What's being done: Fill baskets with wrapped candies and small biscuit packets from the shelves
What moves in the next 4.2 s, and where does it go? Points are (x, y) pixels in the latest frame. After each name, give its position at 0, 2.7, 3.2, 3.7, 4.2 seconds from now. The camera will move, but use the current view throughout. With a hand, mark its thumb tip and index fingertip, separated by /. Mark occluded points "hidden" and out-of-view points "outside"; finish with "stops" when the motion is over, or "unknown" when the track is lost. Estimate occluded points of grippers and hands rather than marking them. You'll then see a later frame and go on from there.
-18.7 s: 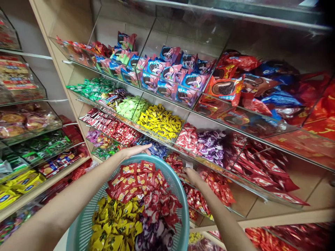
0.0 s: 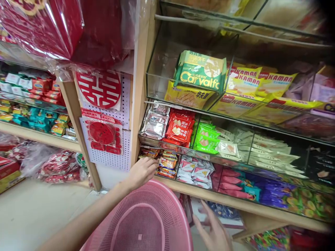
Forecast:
pink plastic mesh basket: (140, 227) (140, 227) (140, 227) (141, 238) (134, 237)

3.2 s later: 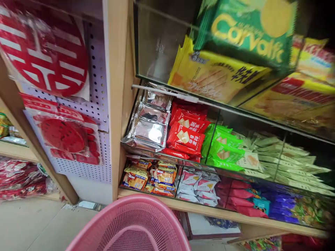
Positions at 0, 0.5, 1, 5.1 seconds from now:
pink plastic mesh basket: (133, 234) outside outside outside

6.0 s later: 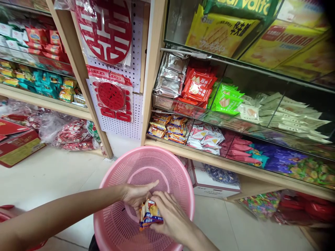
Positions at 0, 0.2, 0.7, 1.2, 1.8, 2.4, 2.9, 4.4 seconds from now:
bunch of orange and blue biscuit packets: (150, 213) (154, 205) (163, 193) (157, 194) (161, 196) (149, 180) (150, 163) (149, 164)
left hand: (159, 179)/(160, 211) (160, 173)/(164, 202) (155, 197)/(159, 194) (153, 189)/(159, 195) (151, 170)/(162, 193) (148, 161)/(156, 176) (143, 156)/(150, 164) (152, 175)/(152, 175)
right hand: (154, 229)/(149, 200) (157, 222)/(151, 192) (161, 199)/(164, 179) (159, 206)/(156, 179) (162, 197)/(161, 176) (152, 188)/(145, 171) (153, 171)/(151, 159) (150, 167)/(148, 154)

